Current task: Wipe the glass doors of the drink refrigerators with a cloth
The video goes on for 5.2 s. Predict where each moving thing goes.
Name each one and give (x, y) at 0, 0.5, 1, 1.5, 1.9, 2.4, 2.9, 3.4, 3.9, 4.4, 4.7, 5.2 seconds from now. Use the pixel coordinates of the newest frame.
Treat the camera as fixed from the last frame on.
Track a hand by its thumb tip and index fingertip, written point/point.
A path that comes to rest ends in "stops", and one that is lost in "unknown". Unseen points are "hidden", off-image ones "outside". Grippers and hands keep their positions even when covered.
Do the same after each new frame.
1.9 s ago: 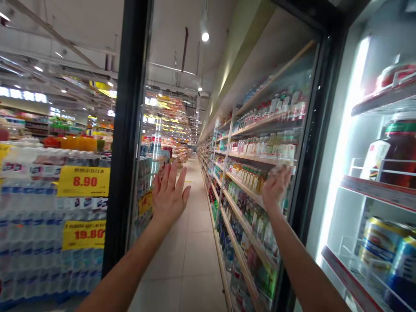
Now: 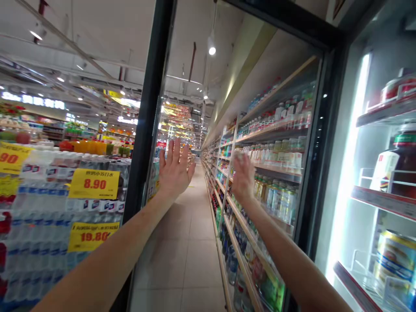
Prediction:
white cleaning cloth: (239, 160) (240, 173) (233, 176) (272, 172) (271, 178) (257, 182) (248, 198) (230, 212) (236, 213) (269, 189) (250, 182) (279, 180)
left hand: (196, 164)/(189, 144) (194, 166)/(189, 147) (193, 182)/(191, 162) (193, 182)/(190, 163) (193, 182)/(190, 163) (193, 183)/(190, 164) (194, 186)/(193, 168) (201, 211)/(203, 194) stops
right hand: (243, 172)/(241, 158) (250, 181)/(248, 167) (239, 184)/(239, 170) (253, 183)/(258, 169) (254, 189)/(260, 176) (252, 196)/(254, 183) (251, 208)/(250, 195) (238, 223)/(238, 210) (236, 227)/(234, 215) (250, 205)/(255, 191) (241, 198)/(240, 184) (263, 191)/(266, 178)

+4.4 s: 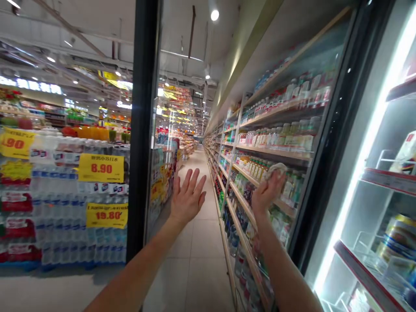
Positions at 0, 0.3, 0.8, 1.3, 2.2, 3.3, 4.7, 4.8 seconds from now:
white cleaning cloth: (276, 172) (256, 165) (288, 162) (252, 167) (252, 141) (227, 93) (243, 171) (219, 206)
left hand: (203, 192)/(205, 177) (202, 192)/(205, 177) (202, 192)/(205, 177) (203, 192)/(206, 176) (203, 191)/(205, 176) (173, 170)/(168, 147) (196, 198)/(199, 180) (196, 197)/(198, 180)
right hand: (256, 187)/(262, 174) (246, 181)/(245, 167) (270, 174)/(273, 161) (257, 177)/(262, 163) (260, 154)/(260, 139) (221, 118)/(213, 100) (240, 192)/(233, 182) (231, 209)/(220, 203)

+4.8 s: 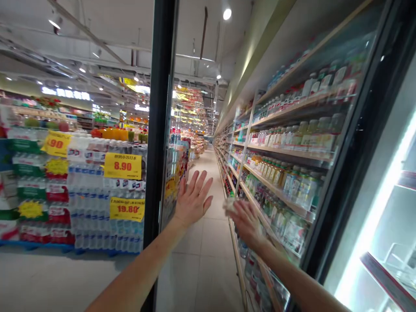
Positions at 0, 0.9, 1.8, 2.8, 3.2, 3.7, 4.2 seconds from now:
white cleaning cloth: (231, 206) (277, 195) (328, 183) (234, 159) (201, 144) (216, 152) (223, 198)
left hand: (209, 196)/(212, 179) (223, 206)/(228, 191) (223, 206)/(227, 191) (247, 179)/(242, 160) (211, 163)/(212, 147) (210, 168)/(218, 158) (213, 192)/(225, 187)
right hand: (244, 210)/(232, 204) (275, 208)/(273, 195) (302, 191)/(311, 179) (263, 178)/(268, 157) (270, 169)/(278, 154) (270, 172)/(276, 157) (270, 173)/(274, 158)

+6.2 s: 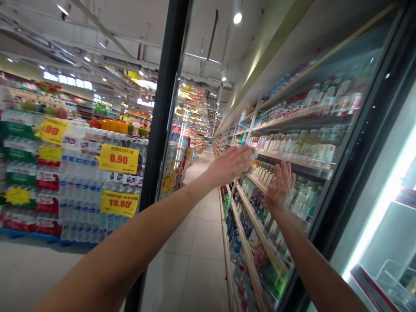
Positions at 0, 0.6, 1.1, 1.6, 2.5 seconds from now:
white cleaning cloth: (250, 157) (240, 198) (201, 173) (188, 182) (205, 171)
left hand: (246, 178)/(254, 168) (232, 192)/(242, 188) (198, 190)/(210, 183) (188, 201)/(195, 191) (203, 173)/(211, 159)

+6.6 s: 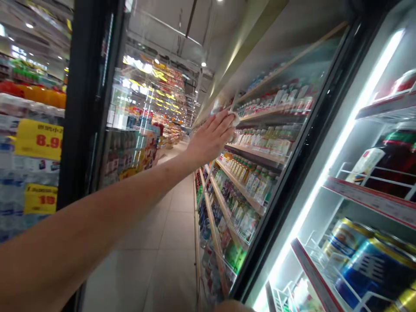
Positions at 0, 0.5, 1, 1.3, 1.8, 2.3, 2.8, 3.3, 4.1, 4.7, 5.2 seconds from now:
white cleaning cloth: (231, 121) (229, 120) (226, 108) (263, 150) (225, 115) (161, 104) (178, 186) (138, 127) (193, 151) (196, 106) (215, 145)
left hand: (227, 137)/(234, 128) (225, 137)/(233, 128) (221, 123)/(229, 112) (253, 147)/(261, 139) (220, 137)/(231, 126) (162, 130)/(172, 112) (163, 179)/(180, 174) (143, 165)/(157, 151) (181, 166)/(196, 156) (194, 140)/(207, 129) (204, 162)/(216, 153)

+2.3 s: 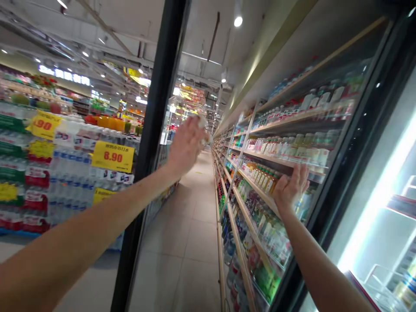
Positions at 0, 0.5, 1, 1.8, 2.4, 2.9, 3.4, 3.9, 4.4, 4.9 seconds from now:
white cleaning cloth: (200, 129) (212, 199) (182, 148) (225, 166) (228, 127) (245, 160) (248, 181) (237, 141) (219, 145) (312, 160)
left hand: (200, 149)/(209, 135) (200, 191)/(214, 188) (184, 179)/(196, 167) (215, 179)/(227, 171) (225, 157)/(237, 146) (235, 176)/(245, 167) (238, 177)/(251, 174) (231, 165)/(244, 150) (203, 164)/(205, 135) (203, 163)/(203, 139)
right hand: (284, 177)/(296, 165) (283, 177)/(295, 165) (283, 177)/(295, 165) (284, 178)/(295, 166) (285, 178)/(296, 166) (287, 179)/(296, 166) (287, 179)/(296, 166) (289, 180)/(296, 168) (210, 150)/(214, 132) (289, 165)/(301, 154)

